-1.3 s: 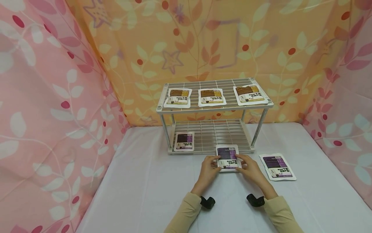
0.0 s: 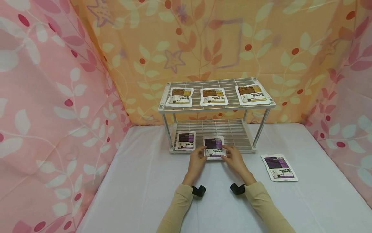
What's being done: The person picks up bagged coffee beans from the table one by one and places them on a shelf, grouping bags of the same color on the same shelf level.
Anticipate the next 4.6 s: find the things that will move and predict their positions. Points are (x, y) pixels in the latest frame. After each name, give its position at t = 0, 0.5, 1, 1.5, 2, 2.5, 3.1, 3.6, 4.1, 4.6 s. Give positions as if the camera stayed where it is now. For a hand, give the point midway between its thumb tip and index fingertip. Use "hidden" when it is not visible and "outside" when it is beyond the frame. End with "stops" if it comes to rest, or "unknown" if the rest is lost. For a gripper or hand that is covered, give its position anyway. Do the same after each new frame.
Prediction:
purple and white coffee bag: (214, 147) (213, 142) stops
left hand: (206, 152) (205, 149) (206, 146) (207, 145) (215, 147) (223, 151) (234, 157) (243, 162) (254, 168) (264, 172)
right hand: (222, 152) (219, 148) (218, 145) (218, 145) (226, 147) (236, 149) (248, 152) (259, 154) (273, 155) (284, 159)

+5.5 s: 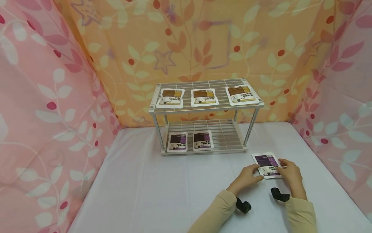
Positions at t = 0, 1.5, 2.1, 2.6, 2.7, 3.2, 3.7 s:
purple and white coffee bag: (268, 165) (253, 161) (244, 158) (238, 157) (238, 157) (234, 152) (231, 147)
left hand: (262, 173) (245, 168) (236, 165) (231, 163) (230, 163) (226, 159) (225, 155)
right hand: (280, 165) (264, 164) (254, 162) (248, 161) (247, 161) (243, 157) (240, 153)

